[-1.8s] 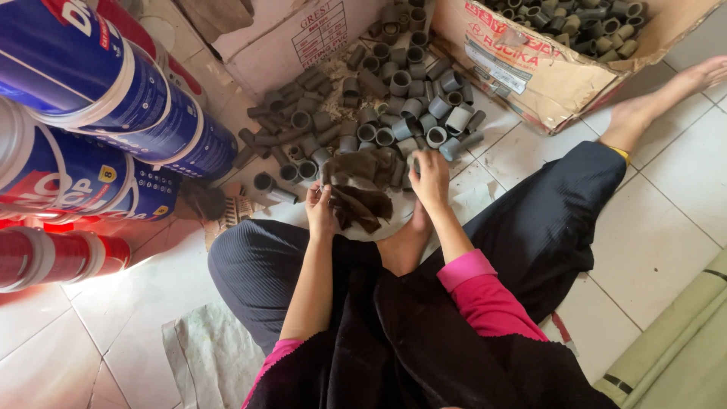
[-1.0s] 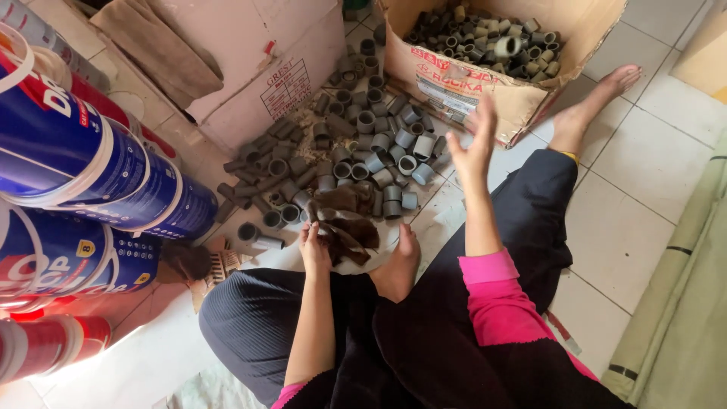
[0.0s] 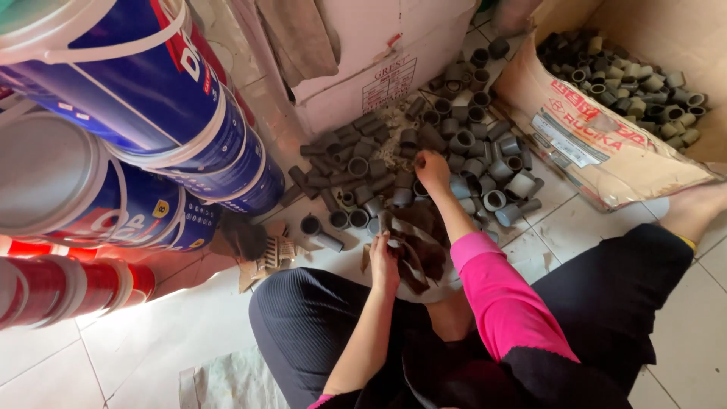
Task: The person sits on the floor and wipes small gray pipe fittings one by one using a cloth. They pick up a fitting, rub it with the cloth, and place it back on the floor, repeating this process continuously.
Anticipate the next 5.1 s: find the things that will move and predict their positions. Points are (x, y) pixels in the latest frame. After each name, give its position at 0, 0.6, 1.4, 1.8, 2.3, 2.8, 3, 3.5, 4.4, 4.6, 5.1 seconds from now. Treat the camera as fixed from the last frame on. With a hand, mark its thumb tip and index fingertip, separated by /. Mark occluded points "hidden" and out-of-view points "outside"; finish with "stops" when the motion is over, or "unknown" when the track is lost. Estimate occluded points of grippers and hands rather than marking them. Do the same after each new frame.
brown cloth: (413, 242) (413, 239) (423, 247) (430, 247) (440, 251) (434, 248) (436, 250) (441, 251) (436, 249) stops
small gray pipe fitting: hidden (404, 126) (489, 236) (472, 252) (462, 271) (458, 270) (457, 272) (454, 272) (452, 271) (449, 270) (445, 258)
left hand: (387, 233)/(385, 227) (393, 222)/(395, 221) (404, 234)/(404, 236) (417, 253)/(417, 250) (438, 273)/(444, 254) (435, 266)/(435, 266) (445, 271)/(437, 260) (439, 266)/(437, 263) (429, 262)/(430, 258) (429, 260)/(432, 260) (435, 265)/(443, 259)
right hand: (415, 166)/(418, 160) (394, 147)/(396, 136) (485, 240)/(490, 227) (468, 257)/(471, 242) (455, 272)/(457, 263) (452, 268)/(454, 257) (452, 270)/(454, 259) (455, 273)/(449, 263) (456, 271)/(448, 260) (452, 271)/(448, 260) (451, 251)/(445, 258)

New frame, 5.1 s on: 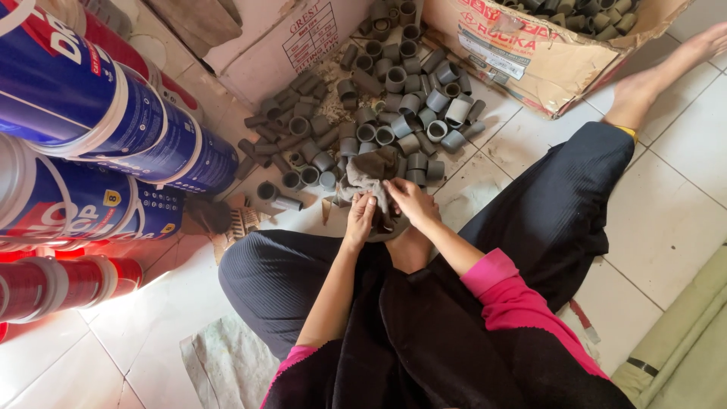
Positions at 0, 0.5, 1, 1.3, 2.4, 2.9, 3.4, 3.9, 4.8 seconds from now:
small gray pipe fitting: (384, 191) (388, 190) (383, 193) (382, 191) (380, 195) stops
left hand: (373, 199)/(381, 193) (346, 187)/(374, 184) (367, 193)/(372, 193) (360, 191)/(362, 193) (377, 193)/(371, 190) (374, 194)/(370, 193) (368, 193)/(363, 191) stops
right hand: (387, 183)/(385, 191) (383, 194)/(378, 181) (375, 198)/(376, 184) (374, 197)/(377, 181) (376, 200)/(379, 196) (380, 197)/(377, 196) (373, 201)/(378, 190) (370, 211)/(369, 200) (377, 206)/(372, 189)

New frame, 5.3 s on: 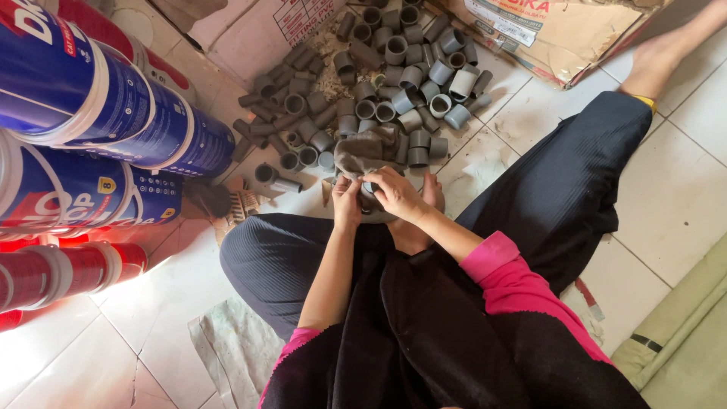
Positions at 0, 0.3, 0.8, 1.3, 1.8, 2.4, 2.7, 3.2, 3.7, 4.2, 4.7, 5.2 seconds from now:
small gray pipe fitting: (369, 187) (382, 177) outside hidden hidden hidden hidden hidden hidden hidden hidden hidden
small gray pipe fitting: hidden hidden hidden hidden hidden (308, 44) (322, 39) (466, 73) (524, 112) (433, 131) (380, 164) (377, 170)
left hand: (361, 173)/(357, 172) (336, 170)/(334, 164) (331, 169)/(330, 164) (332, 160)/(328, 159) (339, 153)/(341, 155) (345, 149)/(344, 151) (341, 147)/(342, 149) (341, 153)/(339, 146) (336, 165)/(339, 162) (339, 170)/(345, 165) (336, 175)/(365, 172) (324, 172)/(367, 161)
right hand: (374, 191)/(364, 178) (380, 184)/(378, 171) (490, 53)/(543, 21) (371, 147)/(370, 139) (324, 76)/(324, 69) (310, 54)/(303, 49) (314, 45)/(321, 27) (461, 80)/(472, 58) (521, 115)/(530, 101) (430, 137)/(434, 117) (371, 173)/(371, 158) (375, 179)/(370, 166)

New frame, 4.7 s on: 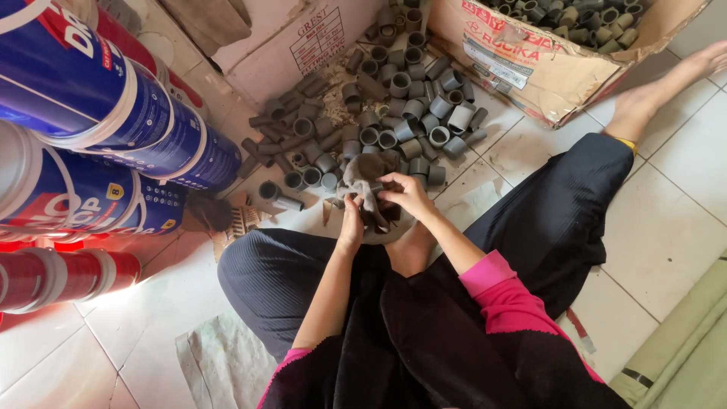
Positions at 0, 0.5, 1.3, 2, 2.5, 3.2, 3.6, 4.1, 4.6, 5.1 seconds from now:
brown cloth: (368, 192) (367, 190) (368, 190) (367, 189) (360, 196) (360, 195) (361, 198) (356, 203) (363, 205) (362, 206)
small gray pipe fitting: (384, 187) (380, 193) (383, 192) (379, 191) (378, 152) (368, 185) (364, 187) (361, 195) (360, 186) (357, 184)
left hand: (340, 196)/(369, 195) (330, 193)/(371, 184) (331, 194)/(376, 189) (329, 190)/(371, 187) (350, 193)/(348, 188) (362, 200)/(363, 201) (358, 192)/(364, 187) (337, 192)/(345, 186) (361, 196)/(360, 189) (352, 191)/(355, 196)
right hand: (374, 196)/(376, 182) (378, 202)/(374, 189) (376, 201)/(375, 185) (374, 200)/(373, 172) (372, 151)/(376, 148) (360, 187)/(363, 182) (361, 188)/(360, 182) (357, 197)/(356, 190) (356, 188)/(356, 174) (357, 184)/(361, 177)

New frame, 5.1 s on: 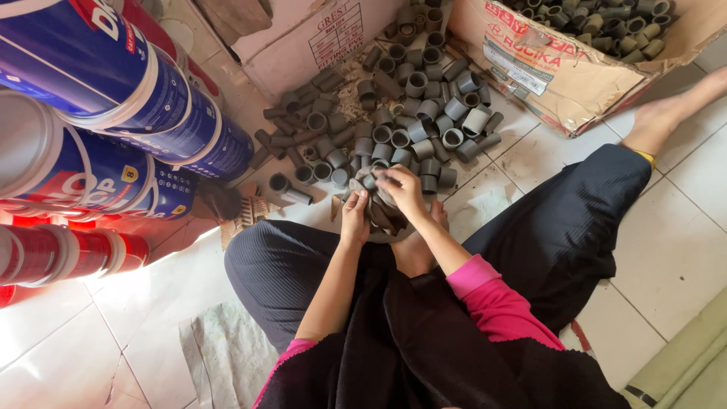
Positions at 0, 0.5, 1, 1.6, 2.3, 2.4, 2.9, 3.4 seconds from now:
small gray pipe fitting: (371, 182) (373, 189) (375, 191) (381, 190) (385, 188) (387, 184) (394, 181) (386, 187)
left hand: (365, 188)/(368, 193) (372, 194)/(372, 198) (372, 189)/(373, 194) (379, 195)/(375, 194) (373, 192)/(369, 191) (379, 198)/(375, 191) (381, 199)/(377, 189) (374, 197)/(379, 195)
right hand: (371, 182)/(375, 175) (371, 189)/(365, 182) (373, 199)/(368, 182) (376, 196)/(371, 179) (372, 190)/(369, 182) (374, 194)/(376, 169) (390, 184)/(385, 168) (382, 191)/(375, 170)

